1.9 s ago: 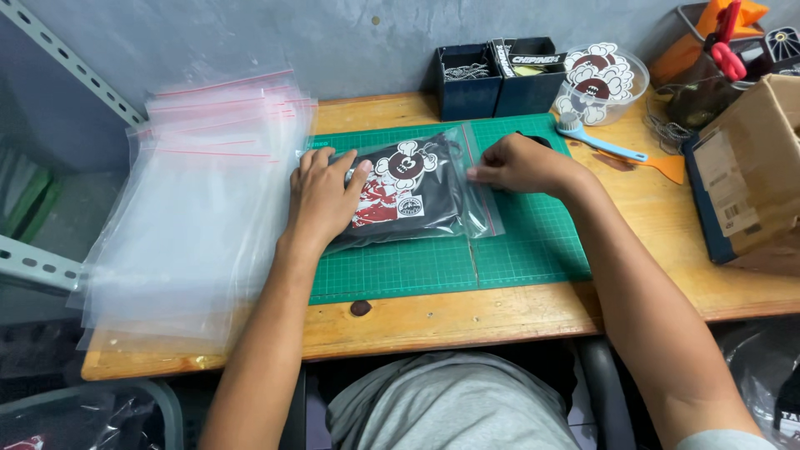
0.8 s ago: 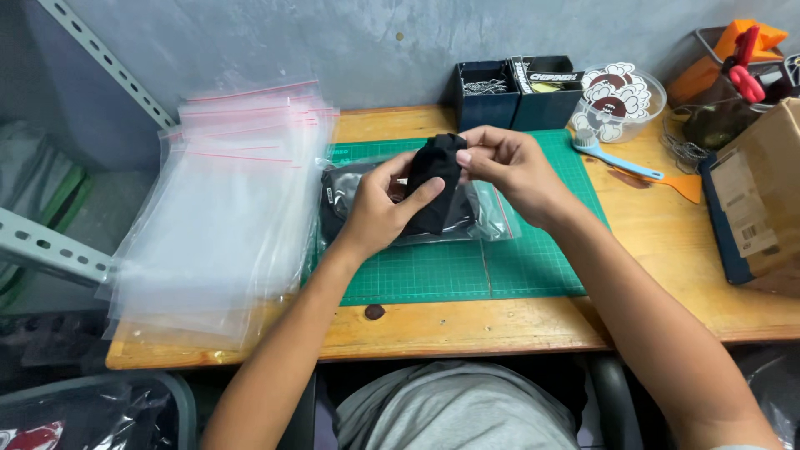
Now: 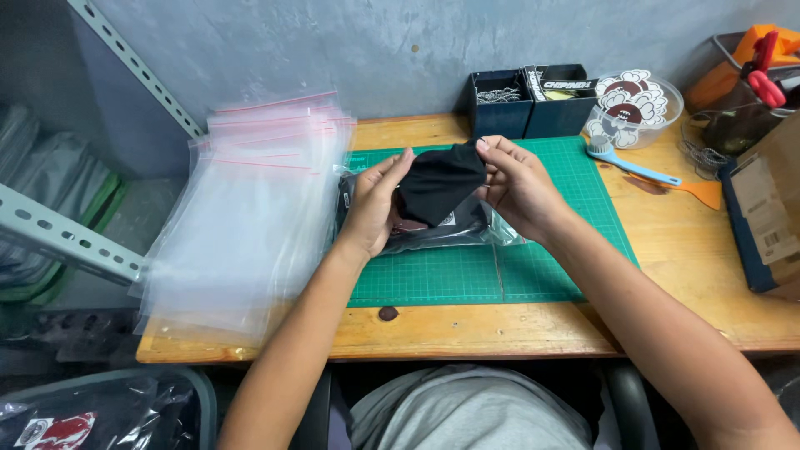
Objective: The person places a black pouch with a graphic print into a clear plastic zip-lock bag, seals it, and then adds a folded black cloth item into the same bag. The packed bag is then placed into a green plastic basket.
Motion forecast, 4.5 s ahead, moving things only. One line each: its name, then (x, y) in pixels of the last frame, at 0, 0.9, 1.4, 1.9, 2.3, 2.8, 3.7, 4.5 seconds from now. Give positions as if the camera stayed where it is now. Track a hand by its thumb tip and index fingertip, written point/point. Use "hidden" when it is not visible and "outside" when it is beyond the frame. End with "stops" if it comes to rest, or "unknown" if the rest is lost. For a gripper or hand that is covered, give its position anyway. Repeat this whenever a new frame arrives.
clear zip-lock bag containing a printed black pouch: (425, 228) (425, 228) (425, 228) (435, 207) (424, 203) (434, 203) (442, 199) (439, 194)
small black cloth: (440, 185) (454, 222) (440, 189) (426, 204) (369, 210) (340, 223) (389, 230) (480, 201)
left hand: (410, 152)/(421, 160) (414, 179)/(433, 157) (420, 169)/(423, 189) (438, 188)/(431, 165) (465, 240)/(439, 193) (421, 263)/(392, 213) (376, 210)/(383, 214) (427, 274)/(407, 222)
right hand: (479, 145)/(477, 150) (486, 180)/(453, 166) (475, 173)/(450, 135) (480, 159)/(475, 144) (494, 178)/(496, 154) (502, 175)/(506, 146) (517, 169)/(521, 147) (421, 257)/(426, 204)

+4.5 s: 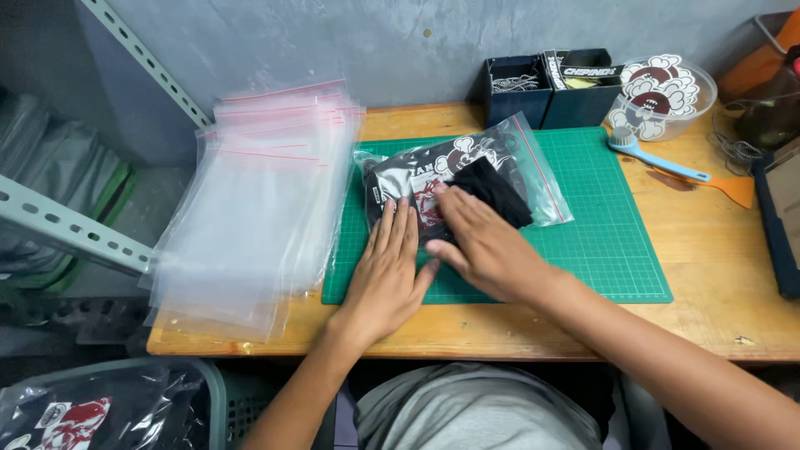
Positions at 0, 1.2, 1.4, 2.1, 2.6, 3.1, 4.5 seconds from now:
clear zip-lock bag containing a printed black pouch: (448, 184) (438, 197) (439, 197) (434, 196) (434, 193) (429, 199) (441, 191)
small black cloth: (490, 191) (499, 175) (501, 149) (437, 157) (371, 180) (373, 217) (586, 115)
left hand: (434, 267)/(414, 212) (495, 288)/(482, 227) (499, 290)/(481, 229) (500, 297)/(480, 233) (506, 305)/(474, 248) (513, 298)/(479, 245) (535, 203)/(535, 192)
right hand: (427, 249)/(434, 193) (472, 212)/(472, 172) (467, 157)/(475, 131) (390, 191)/(400, 163) (325, 182)/(330, 177) (336, 288)/(344, 247) (613, 92)/(604, 83)

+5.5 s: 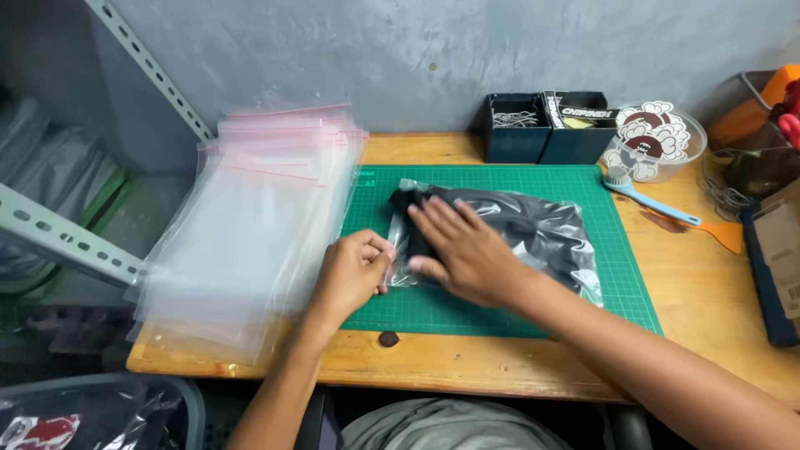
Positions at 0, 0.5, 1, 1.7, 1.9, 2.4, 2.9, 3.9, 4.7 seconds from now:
clear zip-lock bag containing a printed black pouch: (500, 240) (489, 238) (494, 240) (483, 235) (485, 246) (478, 243) (473, 244) (463, 227) (465, 227)
small black cloth: (419, 204) (399, 209) (406, 174) (522, 205) (462, 243) (557, 220) (482, 192) (528, 188) (543, 204)
left hand: (388, 259)/(393, 254) (382, 254)/(387, 254) (383, 254)/(389, 253) (410, 238)/(414, 208) (425, 250)/(417, 203) (455, 280)/(432, 218) (454, 275)/(433, 220) (441, 270)/(451, 230) (462, 281)/(447, 235)
right hand: (409, 267)/(410, 211) (375, 261)/(385, 222) (414, 196)/(409, 194) (467, 238)/(476, 204) (416, 295)/(407, 249) (498, 262)/(510, 219) (446, 203)/(449, 181) (507, 220)/(508, 188) (532, 224)/(538, 201)

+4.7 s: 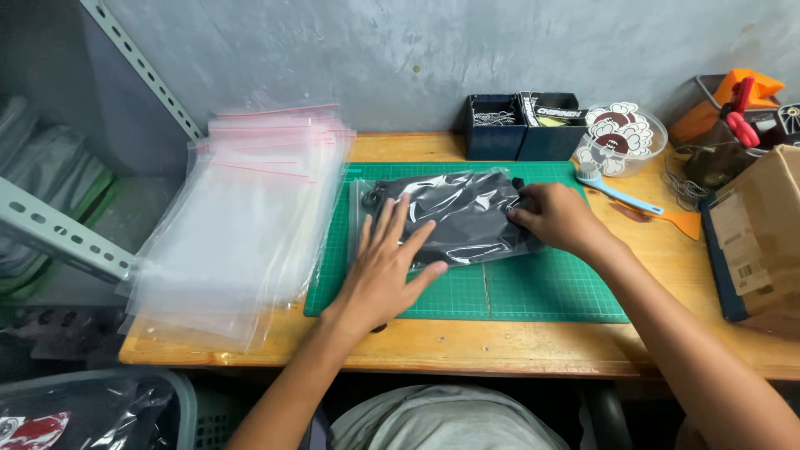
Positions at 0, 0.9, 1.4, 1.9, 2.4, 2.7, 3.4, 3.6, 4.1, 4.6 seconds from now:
clear zip-lock bag containing a printed black pouch: (450, 219) (322, 167) (250, 276) outside outside outside outside outside outside outside
small black cloth: (524, 200) (427, 256) stops
left hand: (447, 267)/(432, 225) (293, 185)/(293, 172) (75, 388)/(106, 346) outside outside outside outside outside outside outside
right hand: (512, 216)/(518, 196) (387, 183)/(430, 178) (294, 221)/(290, 214) (28, 393)/(52, 373) outside outside outside outside outside outside

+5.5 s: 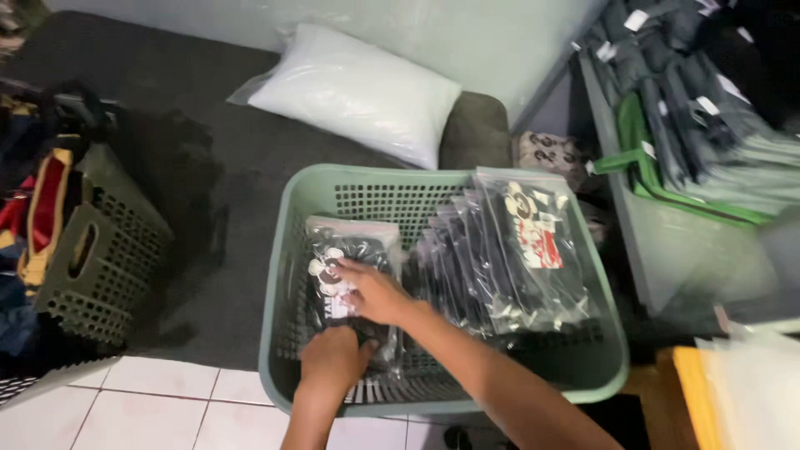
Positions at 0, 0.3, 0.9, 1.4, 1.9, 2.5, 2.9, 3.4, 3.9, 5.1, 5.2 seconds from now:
left hand: (377, 344)/(351, 357) (378, 312)/(365, 301) outside outside unknown
right hand: (347, 298)/(330, 267) (388, 261)/(381, 248) outside unknown

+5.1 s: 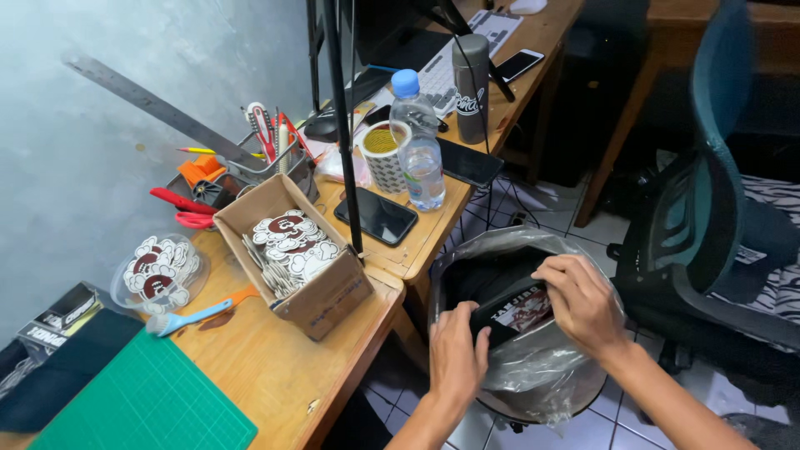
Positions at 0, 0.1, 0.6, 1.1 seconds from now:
black pouch with red and white Tanjiro print: (519, 311) (521, 311) outside outside
left hand: (484, 329)/(478, 309) (491, 327)/(478, 306) outside/(88, 446) outside
right hand: (548, 280)/(538, 274) (562, 268)/(551, 262) (344, 361)/(354, 298) (7, 421)/(63, 418)

